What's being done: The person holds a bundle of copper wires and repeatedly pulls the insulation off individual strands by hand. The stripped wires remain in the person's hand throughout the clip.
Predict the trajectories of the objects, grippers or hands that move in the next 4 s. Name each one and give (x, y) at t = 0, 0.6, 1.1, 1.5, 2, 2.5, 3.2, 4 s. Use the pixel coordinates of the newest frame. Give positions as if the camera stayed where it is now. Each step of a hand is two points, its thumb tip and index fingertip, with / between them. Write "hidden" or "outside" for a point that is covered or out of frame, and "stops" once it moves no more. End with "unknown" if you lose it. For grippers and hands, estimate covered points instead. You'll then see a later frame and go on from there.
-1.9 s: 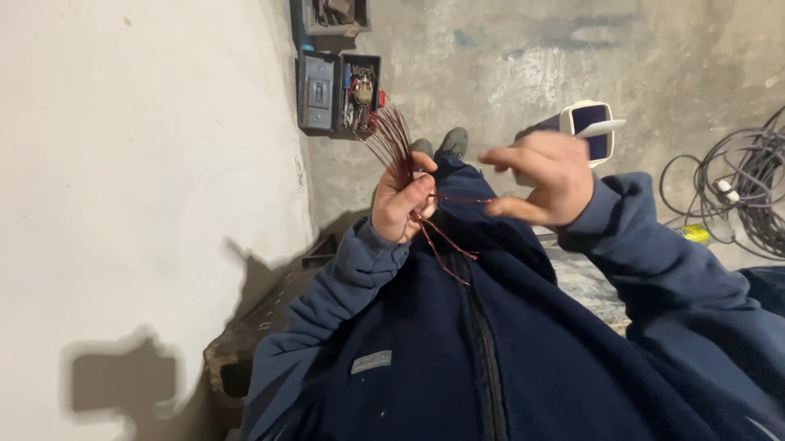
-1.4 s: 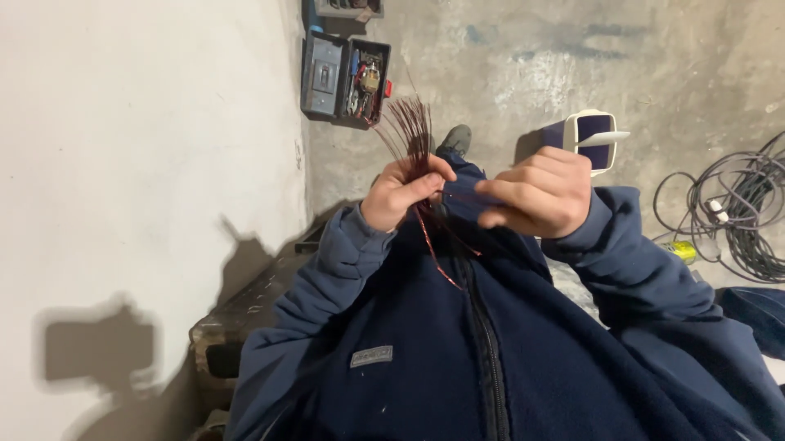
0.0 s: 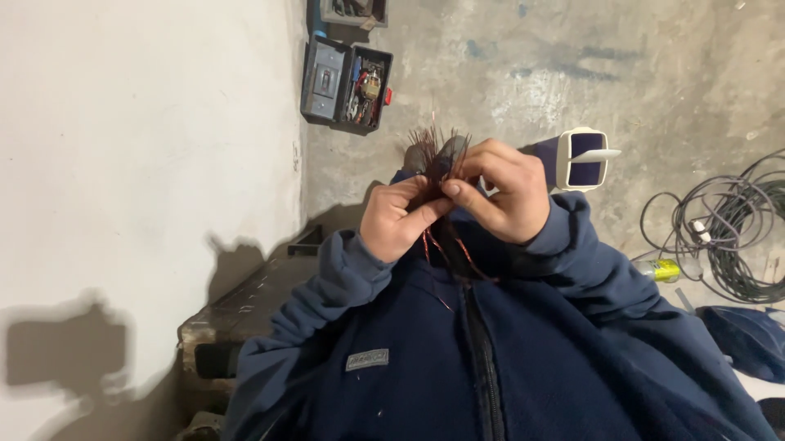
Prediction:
right hand: (450, 184)/(457, 175) (461, 176)/(471, 178) (469, 170)/(479, 178) (465, 176)/(465, 168) (463, 180)/(464, 181) (479, 183)/(480, 167) (467, 173)/(468, 175) (463, 179)/(462, 168)

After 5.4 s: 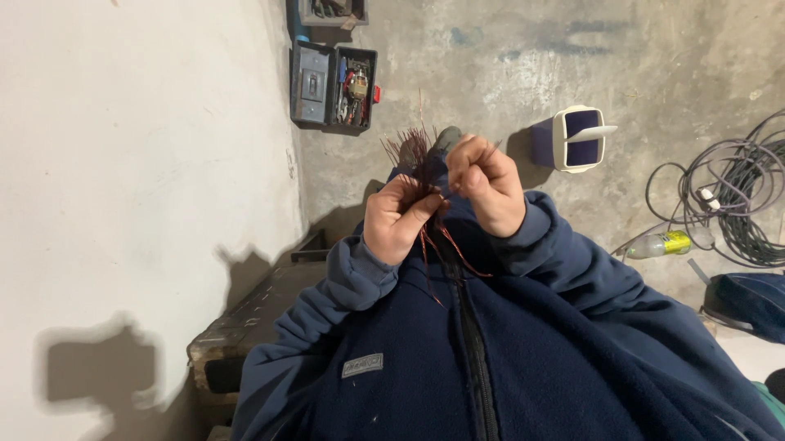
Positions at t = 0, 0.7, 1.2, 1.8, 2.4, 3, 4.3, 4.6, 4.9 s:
bundle of copper wires: (428, 192) (430, 194) (421, 189) (410, 208) (415, 204) (386, 223) (389, 221) (388, 224) (380, 225)
left hand: (434, 199)/(434, 197) (434, 201)/(436, 200) (429, 194)/(429, 195) (424, 209)/(438, 208) (426, 208)/(427, 206) (419, 215)/(396, 217) (441, 231)/(414, 224) (420, 220)/(408, 218) (418, 223)/(398, 219)
right hand: (467, 173)/(461, 174) (449, 173)/(451, 171) (496, 178)/(473, 183) (533, 187)/(551, 150) (453, 213)/(447, 205) (449, 219)/(441, 206) (467, 220)/(472, 217) (460, 241)/(477, 216) (463, 227)/(469, 225)

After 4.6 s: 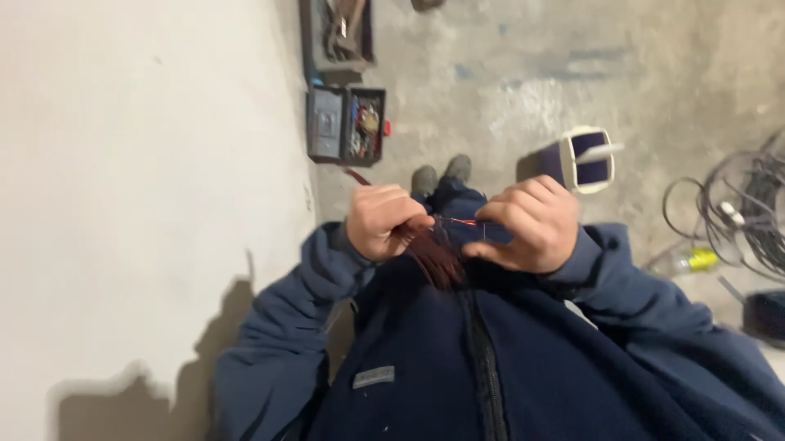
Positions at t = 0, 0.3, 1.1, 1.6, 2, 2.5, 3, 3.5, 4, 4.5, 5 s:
bundle of copper wires: (400, 224) (393, 228) (391, 214) (387, 213) (394, 219) (379, 218) (391, 221) (325, 200) (358, 212) (424, 211) (456, 210)
left hand: (429, 219)/(418, 218) (429, 223)/(410, 220) (412, 208)/(406, 209) (400, 199)/(394, 199) (415, 201)/(406, 206) (392, 204)/(392, 205) (416, 212)/(413, 216) (289, 183)/(322, 200) (339, 194)/(367, 217) (435, 198)/(447, 203) (463, 201)/(477, 208)
right hand: (469, 238)/(484, 212) (472, 228)/(479, 226) (455, 216)/(470, 206) (453, 198)/(470, 171) (463, 203)/(473, 196) (460, 223)/(478, 179) (480, 230)/(483, 247) (447, 221)/(447, 184) (435, 227)/(448, 255) (453, 192)/(441, 181) (465, 189)/(465, 186)

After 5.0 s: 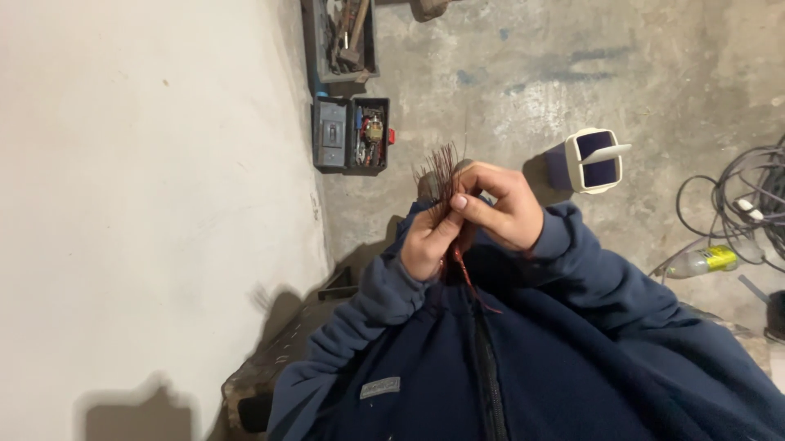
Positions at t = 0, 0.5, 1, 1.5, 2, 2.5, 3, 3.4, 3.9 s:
bundle of copper wires: (451, 220) (439, 214) (431, 213) stops
left hand: (457, 211)/(472, 217) (448, 216)/(451, 210) (440, 215)/(439, 209) (440, 220)/(442, 208) (440, 219)/(444, 214) (438, 222)/(443, 217) (437, 223)/(441, 218) (436, 221)/(440, 213) (435, 219)/(438, 211)
right hand: (458, 200)/(459, 197) (456, 200)/(462, 196) (455, 199)/(448, 190) (445, 205)/(444, 197) (474, 199)/(456, 179) (453, 208)/(453, 210) (452, 206)/(449, 204) stops

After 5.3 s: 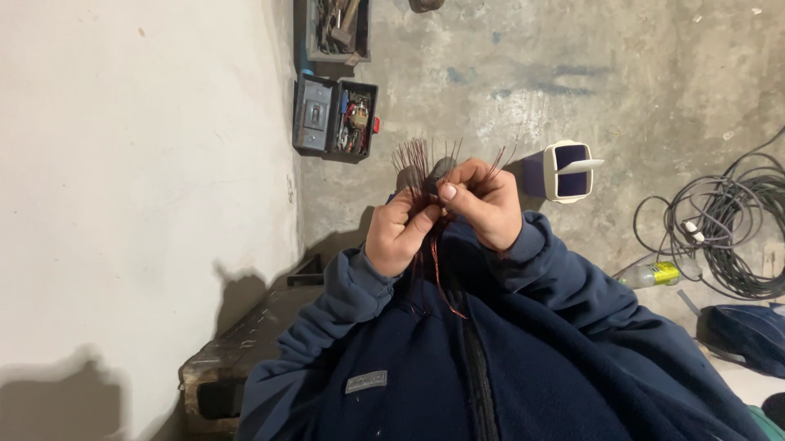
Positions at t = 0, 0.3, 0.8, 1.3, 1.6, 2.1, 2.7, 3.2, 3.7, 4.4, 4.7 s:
bundle of copper wires: (429, 206) (428, 206) (427, 203) (432, 205) (432, 207) (431, 208) (406, 211) (407, 214) (417, 250) (409, 240) (405, 232)
left hand: (434, 209)/(439, 198) (430, 209)/(436, 197) (429, 206)/(432, 201) (435, 209)/(434, 203) (434, 210)/(433, 206) (438, 213)/(435, 211) (425, 205)/(430, 199) (427, 205)/(435, 201) (436, 248)/(441, 245) (441, 253)/(439, 246) (428, 214)/(434, 219)
right hand: (447, 187)/(448, 190) (446, 187)/(441, 190) (450, 187)/(447, 186) (456, 191)/(454, 184) (458, 192)/(457, 175) (446, 195)/(449, 192) (474, 187)/(464, 190) (463, 191)/(445, 185) (456, 242)/(452, 240) (472, 255)/(474, 254) (474, 239)/(484, 228)

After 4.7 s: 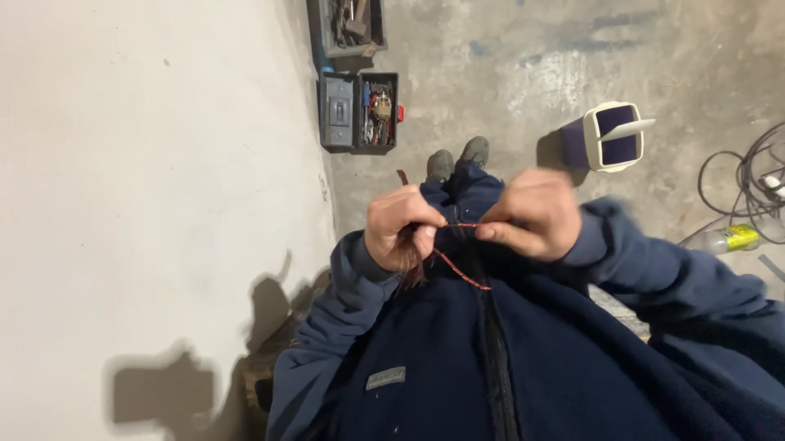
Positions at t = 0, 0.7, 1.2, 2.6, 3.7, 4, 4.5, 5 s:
bundle of copper wires: (410, 236) (393, 232) (400, 228) (326, 216) (344, 218) (361, 220) (353, 211) (372, 210)
left hand: (431, 217)/(436, 221) (413, 215)/(419, 216) (419, 214)/(424, 213) (293, 202)/(306, 178) (282, 203)/(329, 215) (318, 211)/(364, 220) (298, 210)/(352, 212) (321, 200)/(374, 216)
right hand: (482, 237)/(492, 225) (482, 241)/(481, 245) (494, 232)/(489, 234) (431, 212)/(438, 189) (470, 226)/(465, 221) (463, 263)/(448, 256) (434, 240)/(433, 248) (448, 205)/(449, 214)

